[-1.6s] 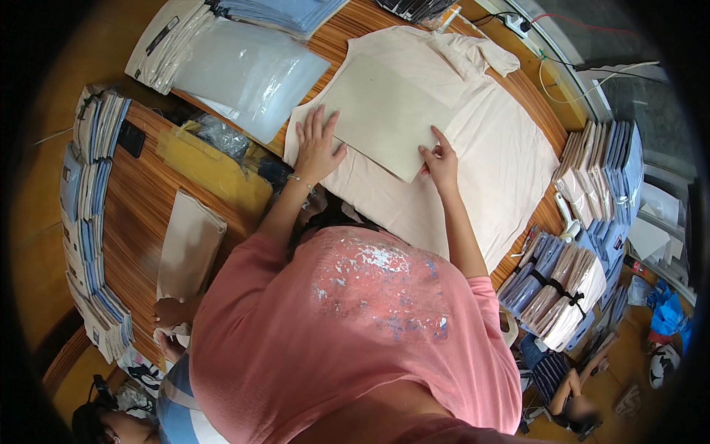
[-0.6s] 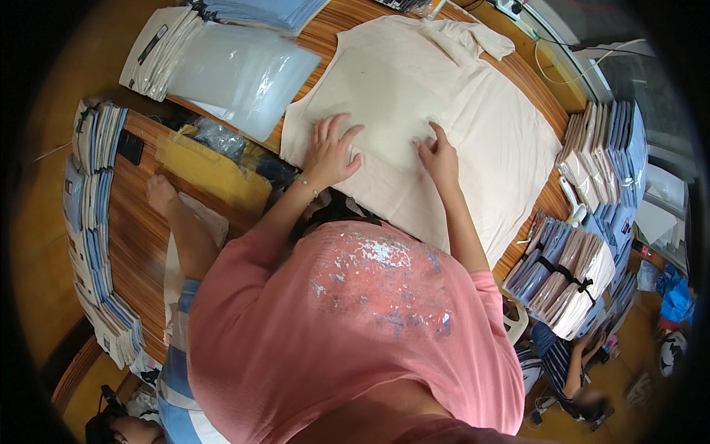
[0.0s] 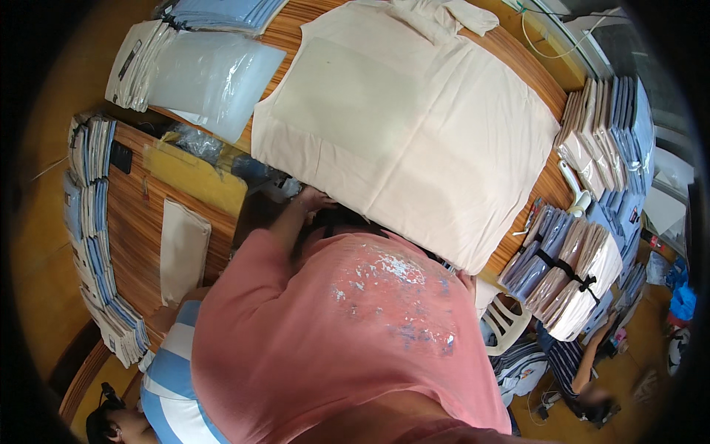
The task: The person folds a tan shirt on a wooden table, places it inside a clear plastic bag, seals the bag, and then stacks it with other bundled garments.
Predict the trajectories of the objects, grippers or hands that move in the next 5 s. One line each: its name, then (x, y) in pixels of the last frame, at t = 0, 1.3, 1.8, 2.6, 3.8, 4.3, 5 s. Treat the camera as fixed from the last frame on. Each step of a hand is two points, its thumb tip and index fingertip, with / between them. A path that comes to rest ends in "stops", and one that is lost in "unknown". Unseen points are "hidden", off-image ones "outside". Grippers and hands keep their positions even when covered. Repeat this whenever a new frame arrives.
tan long-sleeved shirt: (416, 131) (442, 119) (432, 125) (394, 105) (421, 139) (422, 124) (424, 164)
left hand: (328, 186)/(332, 183) (408, 95)/(412, 87) (397, 114)/(402, 104) (328, 84)/(324, 72) (273, 110)/(284, 109) (380, 6)/outside (290, 100)/(290, 95)
right hand: (461, 272)/(467, 261) (531, 192)/(532, 185) (480, 214)/(504, 208) outside/(452, 0) (459, 196)/(459, 191) (539, 122)/(542, 109) (510, 240)/(510, 233)

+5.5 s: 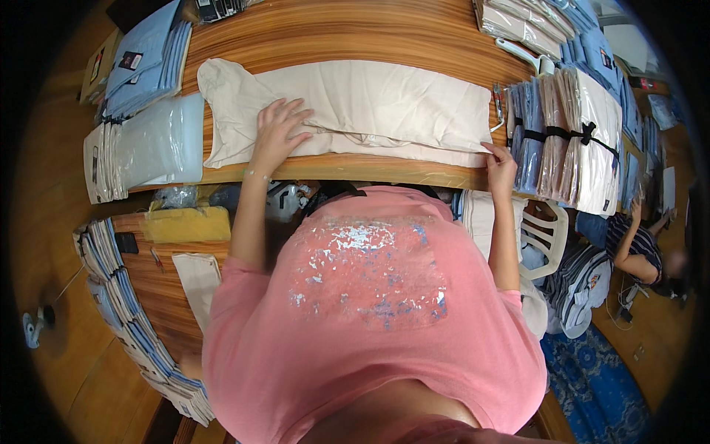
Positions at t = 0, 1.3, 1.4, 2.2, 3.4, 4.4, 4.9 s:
tan long-sleeved shirt: (353, 111) (293, 109) (290, 110) (329, 110) (352, 116) (331, 106) (343, 112)
left hand: (308, 129)/(305, 117) (308, 153)/(320, 138) (304, 154)/(316, 139) (260, 105)/(250, 110) (356, 83)/(359, 72) (221, 210)/(220, 209) (246, 117)/(250, 113)
right hand: (490, 155)/(486, 143) (223, 62)/(208, 67) (234, 64)/(222, 65) (396, 115)/(397, 112) (474, 128)/(491, 121) (307, 207)/(276, 174) (306, 247)/(289, 235)

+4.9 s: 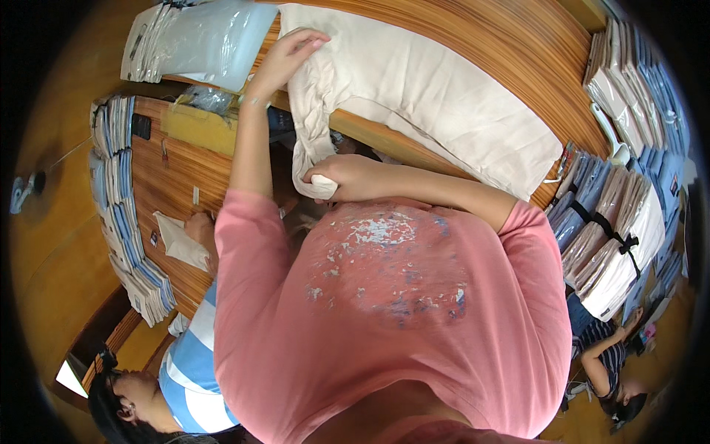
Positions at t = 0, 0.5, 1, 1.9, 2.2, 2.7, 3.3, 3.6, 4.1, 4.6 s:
tan long-sleeved shirt: (422, 89) (421, 86) (418, 88) (423, 95) (424, 93) (399, 76) (395, 73) (398, 79) (413, 89) (416, 89)
left hand: (319, 45)/(325, 43) (315, 41)/(317, 39) (339, 36)/(332, 27) (404, 71)/(411, 44) (459, 121)/(472, 98) (460, 102)/(464, 98) (467, 161)/(473, 123) (445, 155)/(454, 142) (340, 67)/(342, 61) (343, 59)/(340, 53)
right hand: (319, 202)/(308, 182) (293, 194)/(280, 165) (469, 130)/(478, 114) (533, 159)/(546, 158) (526, 166)/(533, 162) (503, 136)/(509, 111) (511, 109)/(503, 93) (510, 127)/(507, 118) (439, 44)/(444, 43) (428, 27)/(425, 28)

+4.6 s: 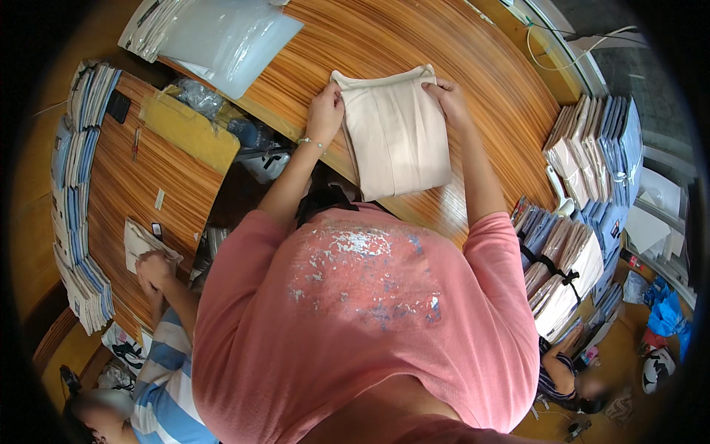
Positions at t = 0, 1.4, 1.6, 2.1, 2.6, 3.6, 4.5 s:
tan long-sleeved shirt: (394, 135) (402, 128) (466, 117) (423, 156) (422, 152) (416, 136) (416, 136)
left hand: (341, 96)/(339, 90) (365, 73)/(356, 65) (403, 70)/(406, 41) (336, 156)/(348, 152) (345, 168)/(344, 164) (248, 57)/(246, 45) (246, 54)/(243, 36)
right hand: (424, 83)/(421, 83) (451, 81)/(454, 80) (521, 132)/(524, 120) (432, 226)/(431, 215) (421, 208)/(419, 202) (459, 205)/(471, 195) (247, 49)/(248, 51)

